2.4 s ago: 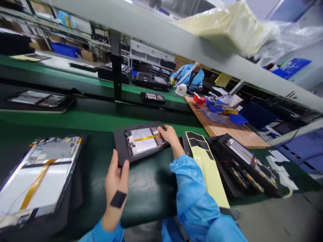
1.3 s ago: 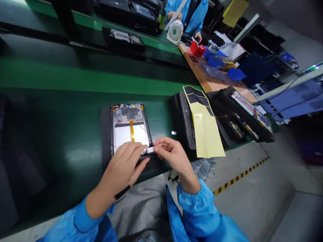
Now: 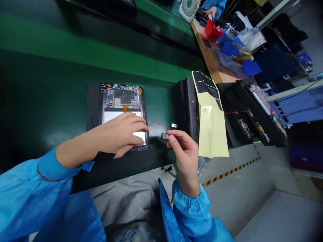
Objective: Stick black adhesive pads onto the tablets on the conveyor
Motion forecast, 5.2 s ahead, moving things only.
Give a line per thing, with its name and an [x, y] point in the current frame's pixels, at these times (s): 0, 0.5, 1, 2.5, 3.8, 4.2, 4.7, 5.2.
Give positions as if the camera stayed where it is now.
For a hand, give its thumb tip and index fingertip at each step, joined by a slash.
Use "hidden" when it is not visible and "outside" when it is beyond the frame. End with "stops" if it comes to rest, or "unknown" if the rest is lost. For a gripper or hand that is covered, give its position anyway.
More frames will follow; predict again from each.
small wired speaker: [165, 136] [159, 138] [149, 143] [140, 146] stops
black adhesive pad: hidden hidden hidden hidden [147, 133] [149, 139] [150, 139] [147, 141]
left hand: [133, 139]/[140, 146] [138, 147]/[133, 149] [128, 142]/[128, 145] [131, 141]/[135, 137] [128, 135]/[138, 136] [141, 133]/[152, 133] [135, 132]/[150, 131] [143, 134]/[151, 131]
right hand: [167, 135]/[164, 134] [163, 136]/[160, 135] [154, 141]/[149, 141] [141, 150]/[134, 149] [163, 144]/[153, 136] [167, 150]/[153, 140] [169, 148]/[154, 140] [166, 151]/[152, 141]

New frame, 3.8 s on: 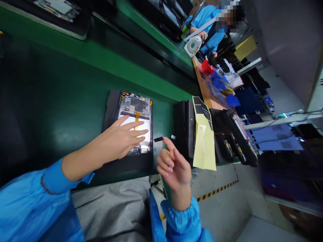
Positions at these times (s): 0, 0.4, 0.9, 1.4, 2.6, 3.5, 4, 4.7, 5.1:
black adhesive pad: [158, 139] [155, 145] [155, 146] [153, 147] [146, 146] [170, 140] [162, 138] [149, 143] [145, 147]
left hand: [135, 140]/[143, 142] [145, 140]/[154, 141] [142, 137]/[155, 139] [149, 141]/[155, 139] [152, 145]/[149, 137] [132, 156]/[144, 155] [128, 148]/[140, 150] [138, 154]/[143, 152] [135, 156]/[143, 153]
right hand: [172, 150]/[162, 143] [169, 157]/[158, 147] [171, 156]/[158, 147] [168, 158]/[157, 147] [161, 160]/[146, 146] [169, 160]/[170, 141] [151, 157]/[156, 138] [165, 154]/[150, 142] [162, 156]/[145, 146]

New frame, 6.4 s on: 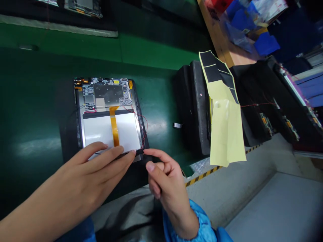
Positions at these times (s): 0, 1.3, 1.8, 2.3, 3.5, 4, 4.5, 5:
black adhesive pad: hidden hidden hidden hidden hidden hidden [166, 113] [157, 113]
left hand: [112, 177]/[131, 169] [101, 165]/[129, 159] [111, 159]/[133, 157] [99, 174]/[119, 164] [132, 180]/[147, 157] [126, 165]/[140, 153] [142, 122]/[145, 123] [140, 112]/[148, 115]
right hand: [146, 160]/[141, 154] [141, 152]/[141, 152] [136, 166]/[131, 153] [134, 168]/[129, 154] unknown

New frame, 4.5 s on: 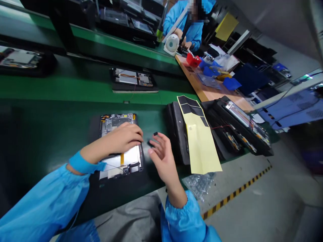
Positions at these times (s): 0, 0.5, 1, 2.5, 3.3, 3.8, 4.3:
black adhesive pad: [155, 134] [150, 134] [156, 132] [147, 148] [136, 147] [137, 145] hidden
left hand: [140, 141]/[142, 143] [139, 134]/[144, 136] [134, 129]/[138, 137] [137, 131]/[133, 135] [136, 130]/[135, 133] stops
right hand: [149, 148]/[157, 135] [138, 156]/[150, 136] [141, 153]/[154, 135] [138, 170]/[143, 150] [133, 144]/[140, 145] [132, 145]/[139, 142] [135, 150]/[133, 143]

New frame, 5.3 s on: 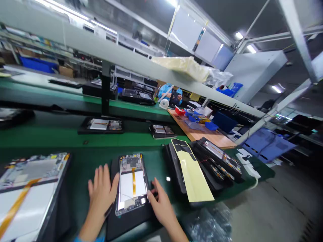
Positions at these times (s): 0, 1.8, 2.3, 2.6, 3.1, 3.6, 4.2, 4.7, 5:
open tablet with orange ribbon cable: [104, 125] [154, 126] [125, 180] [117, 191] [120, 186] stops
black foam mat: [101, 127] [156, 129] [129, 174] [122, 186] [122, 179] stops
small wired speaker: hidden hidden hidden hidden [149, 190] [141, 202] [127, 210] [127, 213] [130, 212]
right hand: [147, 189]/[150, 178] [161, 134]/[165, 132] [151, 195]/[158, 184] [144, 201]/[147, 188] [149, 192]/[151, 191] [141, 202]/[141, 197] [129, 210]/[127, 212] [130, 211]/[129, 217] outside

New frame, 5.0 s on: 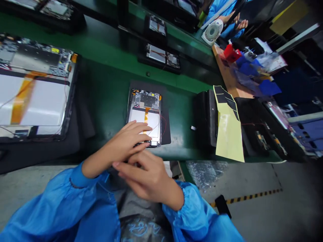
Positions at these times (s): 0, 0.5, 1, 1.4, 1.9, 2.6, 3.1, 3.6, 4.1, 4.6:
black adhesive pad: hidden hidden hidden [171, 147] [166, 140] [159, 137] [157, 139] stops
right hand: [125, 171]/[114, 164] [115, 165]/[106, 167] [132, 177]/[134, 183] [182, 157]/[172, 148] [180, 150]/[168, 137] [174, 149]/[161, 135] [171, 151]/[156, 139] [175, 153]/[156, 140] [170, 149]/[157, 141] [154, 159]/[159, 137]

